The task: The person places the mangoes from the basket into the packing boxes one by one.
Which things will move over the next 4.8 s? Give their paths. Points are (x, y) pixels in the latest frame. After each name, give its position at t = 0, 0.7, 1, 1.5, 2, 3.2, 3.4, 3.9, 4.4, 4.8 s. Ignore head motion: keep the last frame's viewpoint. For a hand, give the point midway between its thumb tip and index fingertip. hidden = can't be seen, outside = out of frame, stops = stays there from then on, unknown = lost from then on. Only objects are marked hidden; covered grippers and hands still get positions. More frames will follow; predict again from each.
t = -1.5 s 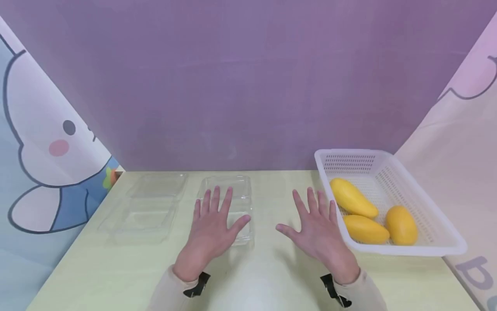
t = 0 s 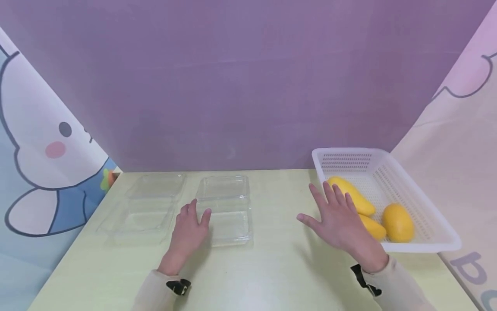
clear plastic clamshell box: (224, 208) (224, 208) (224, 209) (226, 210) (231, 209) (235, 210) stops
left hand: (199, 205) (192, 207) (192, 209) (196, 210) (200, 212) (204, 213) stops

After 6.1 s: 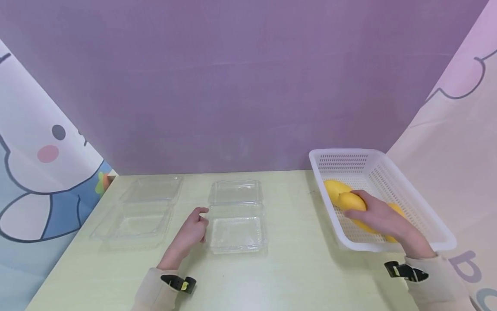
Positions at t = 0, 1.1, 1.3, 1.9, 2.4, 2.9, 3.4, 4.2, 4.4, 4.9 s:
plump yellow mango: (358, 213) (337, 208) (331, 207) (315, 208) (304, 208) (292, 207) (286, 206) (275, 207) (274, 206) (266, 208)
clear plastic clamshell box: (237, 214) (238, 214) (238, 214) (240, 215) (241, 215) (243, 216) (244, 216) (247, 217) stops
left hand: (205, 216) (207, 216) (207, 216) (209, 218) (211, 219) (213, 219) (215, 220) (220, 220) stops
right hand: (344, 203) (324, 195) (318, 195) (304, 197) (293, 197) (282, 198) (275, 196) (264, 197) (263, 197) (256, 199)

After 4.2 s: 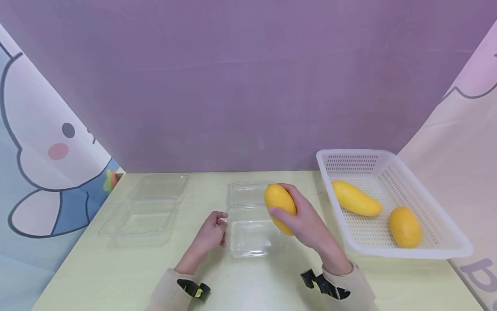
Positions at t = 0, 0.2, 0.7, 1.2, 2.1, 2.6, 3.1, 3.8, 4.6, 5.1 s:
plump yellow mango: (281, 208) (280, 208) (272, 209) (265, 213) (257, 221) (252, 228) (250, 232) stops
right hand: (270, 198) (269, 198) (262, 199) (256, 203) (249, 213) (245, 219) (244, 225) (245, 226) stops

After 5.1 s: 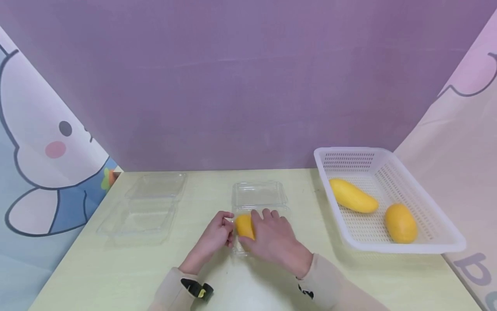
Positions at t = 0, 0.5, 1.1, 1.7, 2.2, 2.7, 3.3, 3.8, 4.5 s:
right hand: (246, 225) (257, 219) (277, 210) (300, 201) (321, 197) (342, 194) (361, 195) (374, 198) (386, 206)

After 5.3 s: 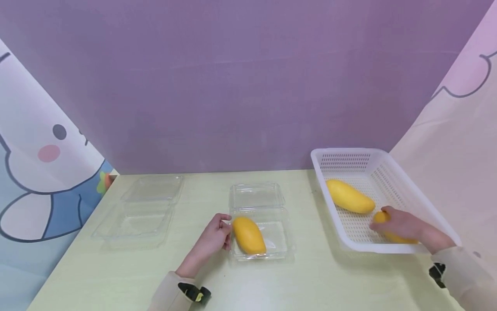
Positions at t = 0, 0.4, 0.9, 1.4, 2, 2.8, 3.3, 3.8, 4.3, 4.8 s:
plump yellow mango: (394, 228) (389, 226) (388, 226) (388, 219) (382, 214) (369, 210) (365, 211) (354, 209) (337, 210) (316, 204)
right hand: (377, 216) (372, 221) (373, 218) (374, 209) (367, 202) (355, 199) (353, 198) (341, 197) (323, 197) (306, 195)

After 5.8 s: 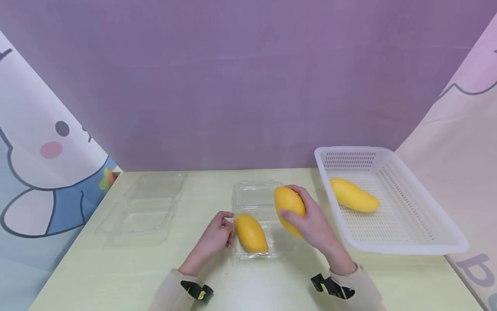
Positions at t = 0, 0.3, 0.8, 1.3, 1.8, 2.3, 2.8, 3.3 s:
plump yellow mango: (291, 212) (288, 212) (280, 218) (277, 222) (273, 225) stops
right hand: (282, 200) (279, 201) (271, 208) (267, 212) (264, 216) (263, 219) stops

